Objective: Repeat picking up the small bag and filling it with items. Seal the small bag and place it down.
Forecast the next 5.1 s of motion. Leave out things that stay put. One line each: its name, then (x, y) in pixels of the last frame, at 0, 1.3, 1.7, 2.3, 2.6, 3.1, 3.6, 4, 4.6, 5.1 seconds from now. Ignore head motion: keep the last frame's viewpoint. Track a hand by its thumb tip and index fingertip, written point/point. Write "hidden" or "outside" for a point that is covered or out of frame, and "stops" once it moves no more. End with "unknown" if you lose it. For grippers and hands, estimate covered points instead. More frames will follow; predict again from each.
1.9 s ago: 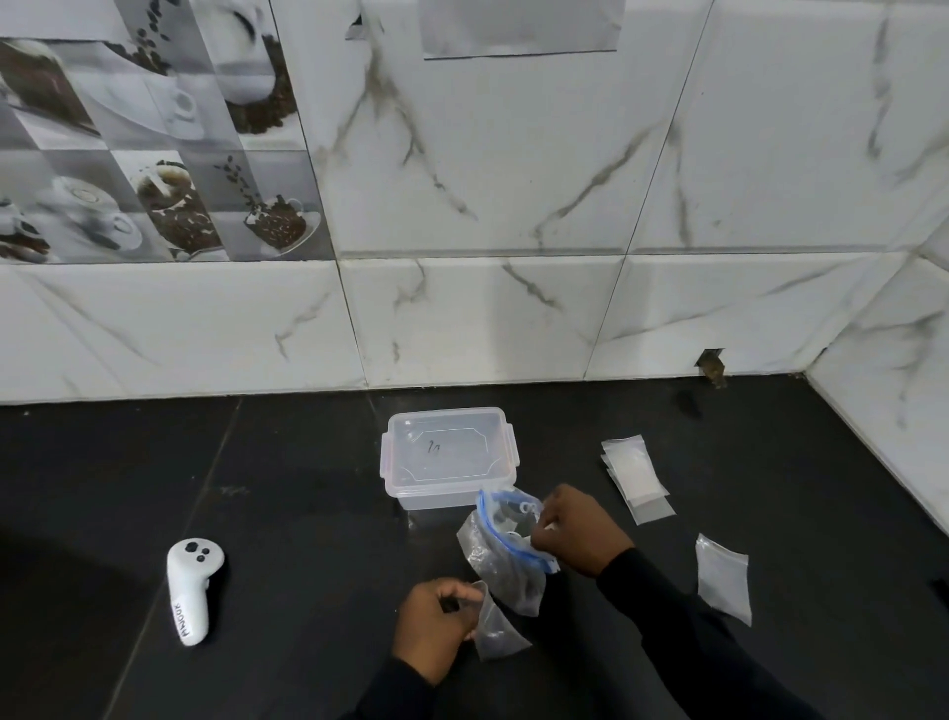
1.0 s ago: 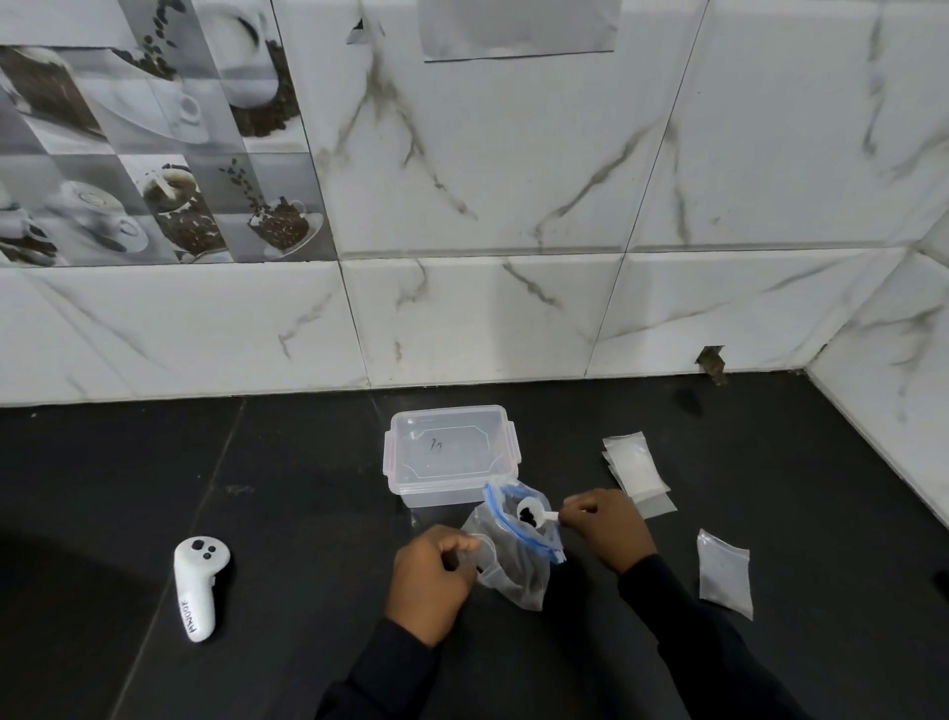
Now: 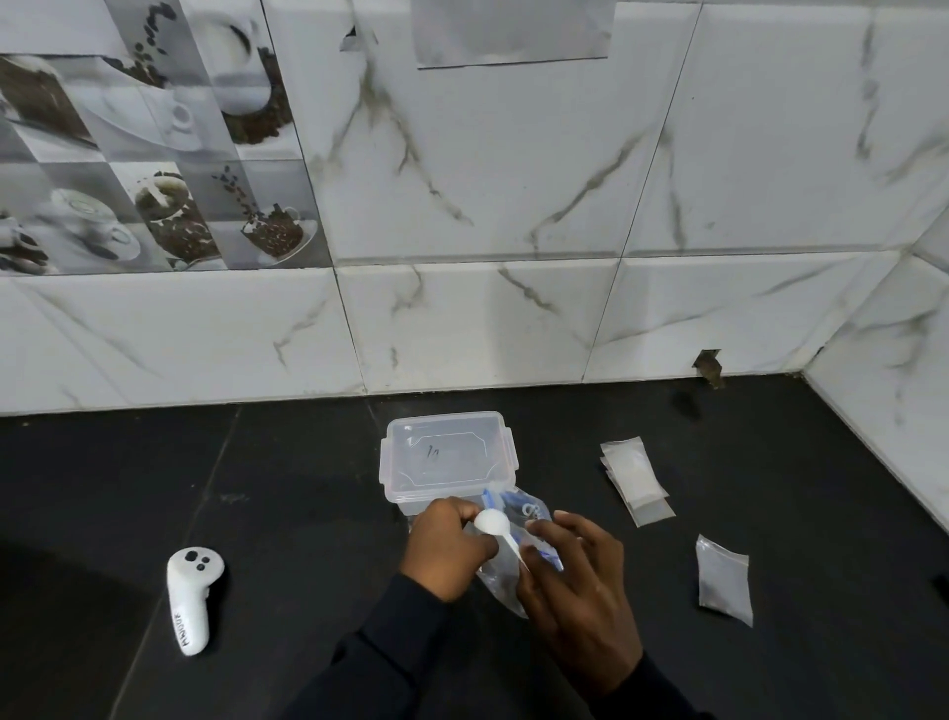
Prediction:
white plastic scoop: (500, 530) (543, 528) (543, 528) (543, 528) (543, 528) hidden hidden hidden (541, 524) (502, 546)
small clear zip bag: (497, 561) (516, 562) (583, 545) (740, 577) (746, 583) (732, 575) stops
small clear zip bag: (633, 472) (633, 472) (633, 472) (633, 472) (633, 472) (637, 472) (640, 466) (620, 552) (527, 634) (548, 627)
left hand: (491, 545)/(492, 524) (502, 553)/(506, 536) (555, 525)/(556, 496) (706, 583)/(696, 588) (714, 592)/(696, 580) (631, 471)/(617, 453) (624, 444)/(608, 443) (603, 514)/(626, 511) (501, 621)/(524, 613) (517, 624)/(531, 617)
right hand: (525, 562)/(527, 547) (543, 490)/(545, 509) (581, 523)/(578, 524) (747, 588)/(749, 572) (747, 576)/(764, 556) (640, 460)/(663, 466) (649, 469)/(659, 474) (622, 526)/(623, 527) (555, 525)/(553, 529) (533, 524)/(530, 540)

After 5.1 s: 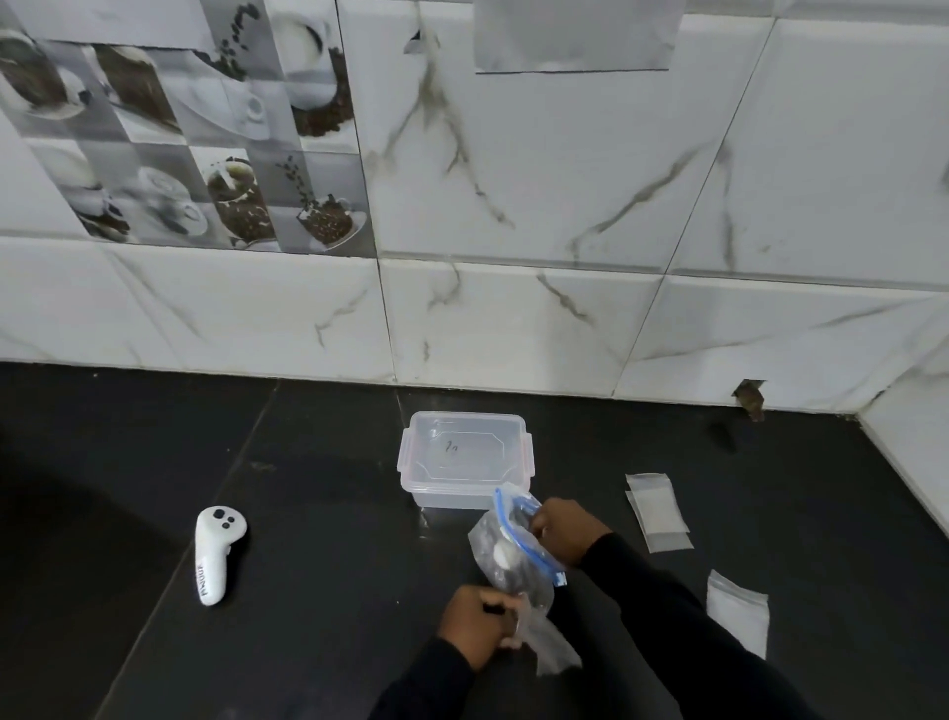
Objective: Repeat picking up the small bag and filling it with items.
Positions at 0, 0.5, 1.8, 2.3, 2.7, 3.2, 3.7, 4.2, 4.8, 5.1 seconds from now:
white plastic scoop: (510, 551) hidden hidden hidden (548, 518) (561, 539) (569, 547) (537, 544) (530, 558) (586, 509)
large clear bag with blue zipper: (515, 548) (528, 545) (518, 541) (525, 551) (520, 545) (543, 570) stops
small clear zip bag: (544, 638) (535, 590) (529, 602) (532, 599) (528, 622) (523, 603) (525, 595) (530, 587) (521, 595) (489, 618)
left hand: (513, 629)/(528, 625) (499, 578)/(514, 568) (501, 603)/(521, 592) (500, 593)/(517, 574) (500, 616)/(515, 611) (496, 595)/(511, 597) (496, 564)/(512, 563) (514, 555)/(517, 550) (518, 561)/(517, 539) (479, 603)/(492, 595)
right hand: (542, 533)/(537, 548) (549, 533)/(554, 552) (558, 541)/(560, 555) (546, 555)/(565, 565) (545, 524)/(552, 543) (569, 537)/(574, 545) (584, 553)/(582, 563) (548, 552)/(552, 568) (543, 577)/(540, 577) (611, 518)/(598, 524)

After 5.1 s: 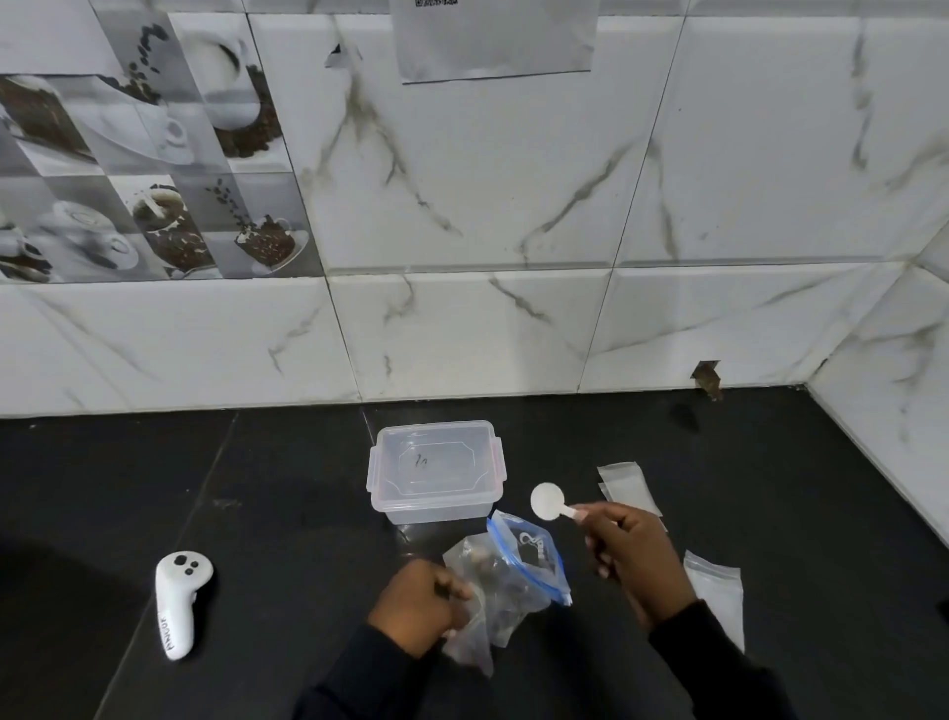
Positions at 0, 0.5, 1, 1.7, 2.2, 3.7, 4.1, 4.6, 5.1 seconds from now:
white plastic scoop: (559, 506) hidden hidden hidden hidden (519, 531) (506, 558) (548, 520) (544, 559)
large clear bag with blue zipper: (512, 574) (504, 556) (505, 560) (508, 558) (521, 559) (527, 571) stops
small clear zip bag: (470, 631) (508, 621) (471, 610) (481, 599) (479, 602) (508, 580) (503, 593) (494, 586) (505, 591)
left hand: (459, 617)/(471, 607) (485, 621)/(497, 607) (462, 584)/(475, 565) (481, 570)/(501, 555) (471, 571)/(492, 548) (495, 563)/(502, 554) (493, 571)/(502, 555) (481, 574)/(486, 557) (498, 575)/(495, 562)
right hand: (580, 514)/(568, 522) (532, 540)/(543, 555) (521, 540)/(525, 542) (518, 537)/(521, 538) (550, 538)/(551, 544) (533, 537)/(541, 549) (519, 581)/(520, 577) (557, 537)/(560, 539) (531, 502)/(529, 511)

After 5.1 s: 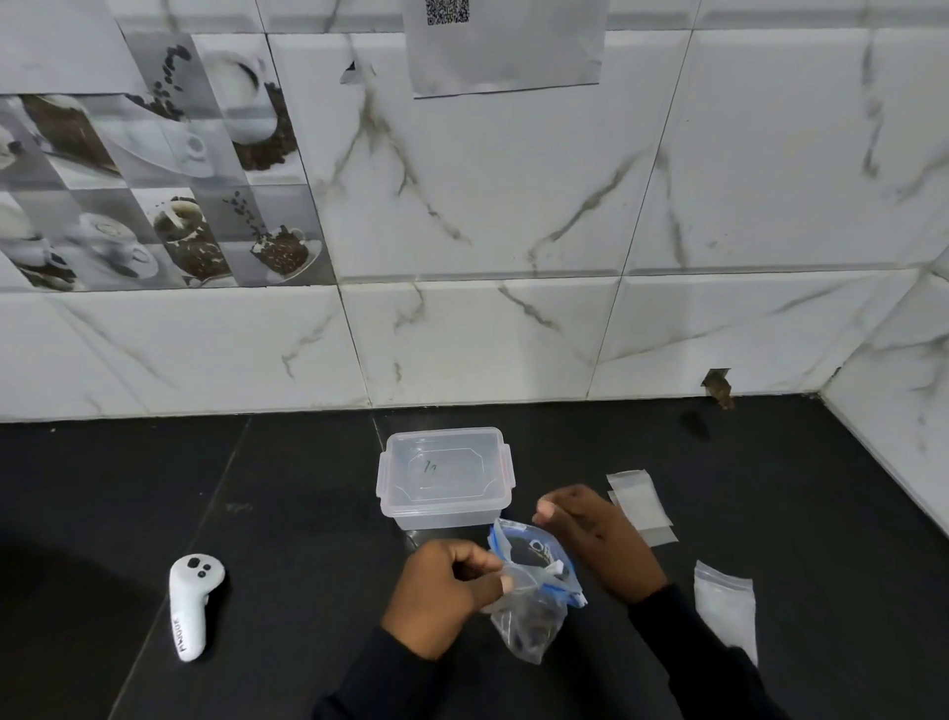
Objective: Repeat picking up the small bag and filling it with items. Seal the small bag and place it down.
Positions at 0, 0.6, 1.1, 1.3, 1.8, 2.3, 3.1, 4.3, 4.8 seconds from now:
white plastic scoop: (553, 567) hidden hidden hidden hidden hidden hidden (517, 587) (515, 581)
large clear bag with blue zipper: (532, 591) (532, 591) (532, 591) (532, 591) (532, 591) (532, 591) (532, 591) (522, 583) (524, 569)
small clear zip bag: (515, 598) (603, 532) (742, 527) (738, 600) (726, 615) stops
small clear zip bag: (639, 500) (639, 500) (639, 500) (639, 500) (639, 500) (640, 499) (574, 611) (545, 665) (513, 585)
left hand: (507, 582)/(504, 570) (593, 514)/(592, 496) (713, 520)/(695, 505) (702, 595)/(699, 585) (683, 578)/(665, 566) (619, 515)/(619, 518) (557, 574)/(575, 576) (507, 666)/(522, 659) (482, 584)/(501, 571)
right hand: (540, 510)/(538, 519) (618, 514)/(616, 523) (756, 500)/(746, 518) (754, 581)/(755, 601) (685, 513)/(694, 517) (655, 498)/(652, 510) (584, 580)/(580, 548) (558, 573)/(557, 589) (554, 572)/(558, 588)

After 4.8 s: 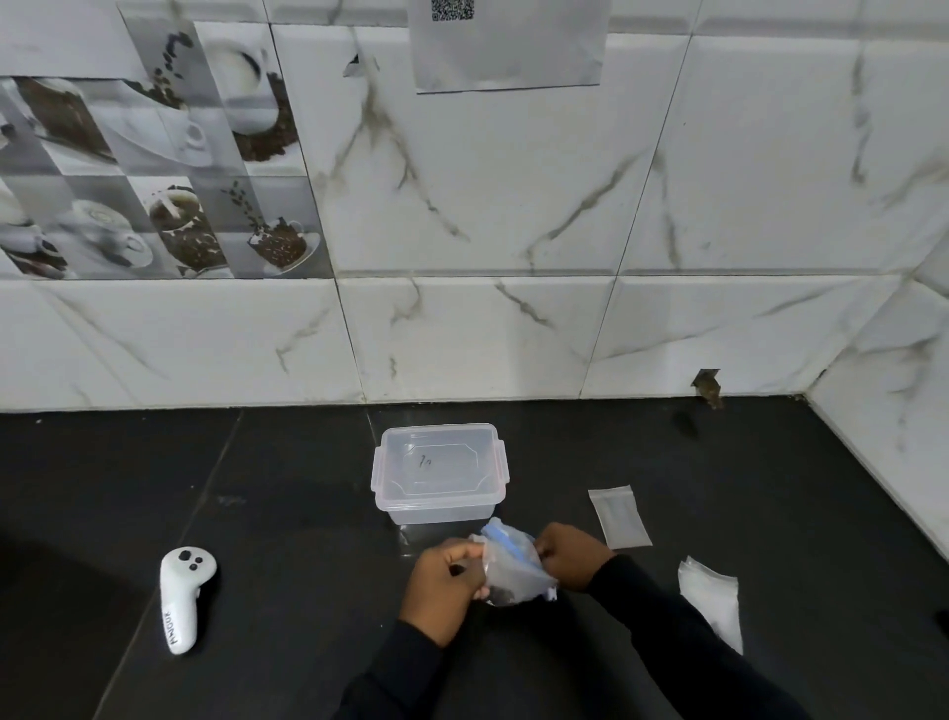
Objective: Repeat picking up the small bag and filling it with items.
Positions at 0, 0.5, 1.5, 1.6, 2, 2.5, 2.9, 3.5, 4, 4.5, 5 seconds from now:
white plastic scoop: (508, 574) (506, 568) hidden hidden hidden hidden hidden hidden hidden (612, 576) (537, 529)
large clear bag with blue zipper: (517, 563) (498, 557) (494, 564) (499, 565) (506, 553) (505, 547) (506, 556) (515, 554) (542, 593) stops
small clear zip bag: (507, 578) (504, 619) (542, 612) (539, 613) (537, 623) (512, 605) (508, 638) (496, 599) (511, 601) (520, 591) (520, 575)
left hand: (477, 576)/(495, 564) (469, 623)/(483, 618) (503, 621)/(530, 611) (501, 622)/(530, 606) (497, 627)/(522, 610) (482, 613)/(509, 598) (470, 645)/(489, 644) (463, 615)/(476, 623) (472, 602)/(498, 594) (489, 586)/(506, 580) (494, 557)/(499, 546)
right hand: (546, 566)/(551, 581) (540, 553)/(538, 560) (525, 565)/(533, 582) (534, 559)/(545, 578) (534, 556)/(546, 568) (548, 557)/(552, 577) (541, 551)/(553, 564) (540, 562)/(546, 571) (582, 586)/(588, 603) (630, 584)/(625, 597) (560, 539)/(561, 550)

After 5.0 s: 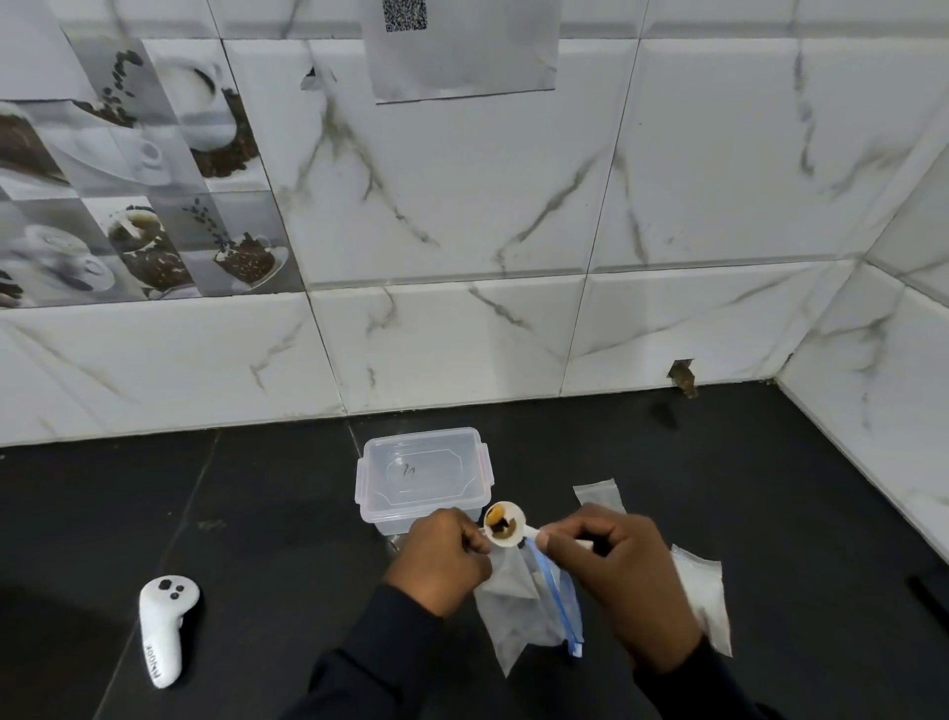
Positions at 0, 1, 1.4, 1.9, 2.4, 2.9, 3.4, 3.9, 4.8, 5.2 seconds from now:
white plastic scoop: (519, 528) (507, 541) (597, 525) (537, 581) (533, 569) (530, 557) (533, 533) (486, 551) (483, 548) (527, 513)
large clear bag with blue zipper: (529, 601) (529, 601) (529, 601) (529, 601) (532, 578) (482, 586) stops
small clear zip bag: (507, 576) (488, 572) (460, 615) (499, 630) (528, 614) (463, 630) (447, 612) (470, 585) (475, 586) (479, 574)
left hand: (480, 560)/(485, 549) (469, 562)/(471, 537) (454, 600)/(466, 591) (477, 610)/(496, 603) (499, 589)/(523, 572) (435, 619)/(450, 609) (430, 609)/(443, 594) (466, 561)/(469, 540) (483, 565)/(484, 530) (473, 572)/(479, 536)
right hand: (542, 537)/(544, 548) (517, 564)/(518, 569) (618, 546)/(609, 548) (567, 586)/(564, 605) (549, 592)/(548, 595) (551, 563)/(548, 577) (554, 535)/(551, 548) (491, 580)/(496, 583) (502, 586)/(503, 574) (548, 532)/(544, 529)

